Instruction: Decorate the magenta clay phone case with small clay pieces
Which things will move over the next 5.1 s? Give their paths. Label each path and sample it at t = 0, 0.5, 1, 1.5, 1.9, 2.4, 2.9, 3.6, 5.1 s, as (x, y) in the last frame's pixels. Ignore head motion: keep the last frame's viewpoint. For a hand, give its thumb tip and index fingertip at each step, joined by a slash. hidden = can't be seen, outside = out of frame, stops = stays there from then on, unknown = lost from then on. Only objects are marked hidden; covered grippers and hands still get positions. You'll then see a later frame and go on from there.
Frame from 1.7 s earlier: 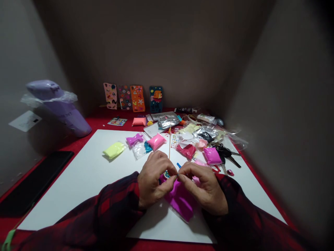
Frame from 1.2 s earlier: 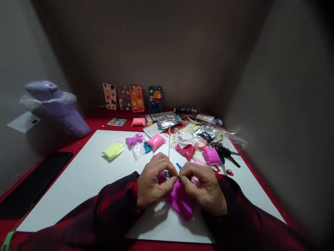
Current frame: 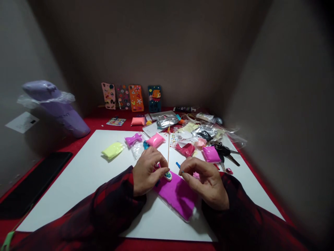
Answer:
long wooden skewer: (169, 147) (169, 147) (169, 147) (169, 147) (169, 147) (169, 147) (169, 147) (169, 127) (208, 149)
left hand: (169, 167)/(167, 172) (170, 168)/(169, 174) (169, 168)/(173, 172) (169, 169)/(170, 173) (164, 162)/(167, 166) (177, 176)/(173, 181) (161, 154)/(161, 161) (159, 152)/(157, 158) (166, 160)/(165, 167)
right hand: (185, 173)/(184, 177) (189, 172)/(188, 179) (188, 172)/(189, 180) (188, 173)/(188, 181) (185, 175)/(187, 182) (177, 181)/(176, 182) (181, 144)/(178, 148) (175, 137)/(171, 133) (200, 158)/(193, 160)

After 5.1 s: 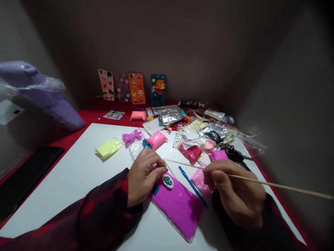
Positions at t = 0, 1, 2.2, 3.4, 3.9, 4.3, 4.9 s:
long wooden skewer: (240, 178) (248, 178) (237, 194) (245, 196) (256, 196) (253, 202) (250, 201)
left hand: (167, 166)/(166, 174) (165, 164)/(163, 173) (167, 164)/(163, 174) (170, 174)/(173, 178) (171, 175)/(178, 182) (166, 166)/(171, 170) (166, 166)/(169, 169)
right hand: (213, 172)/(203, 173) (219, 169)/(208, 165) (201, 186)/(191, 190) (211, 185)/(203, 186) (213, 184)/(206, 188) (208, 188)/(200, 194) (205, 188)/(196, 192)

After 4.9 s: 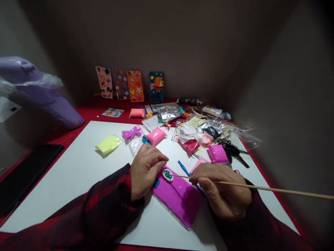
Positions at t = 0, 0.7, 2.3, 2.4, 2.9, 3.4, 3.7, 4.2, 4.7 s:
long wooden skewer: (244, 185) (242, 183) (243, 163) (241, 164) (234, 159) (204, 154) (189, 102) (189, 101) (207, 101)
right hand: (203, 177)/(196, 181) (201, 177)/(195, 182) (202, 174)/(196, 182) (204, 175)/(196, 182) (200, 169)/(194, 176) (195, 136)/(189, 137) (195, 109)/(198, 107) (192, 103)/(194, 99) (242, 95)/(232, 101)

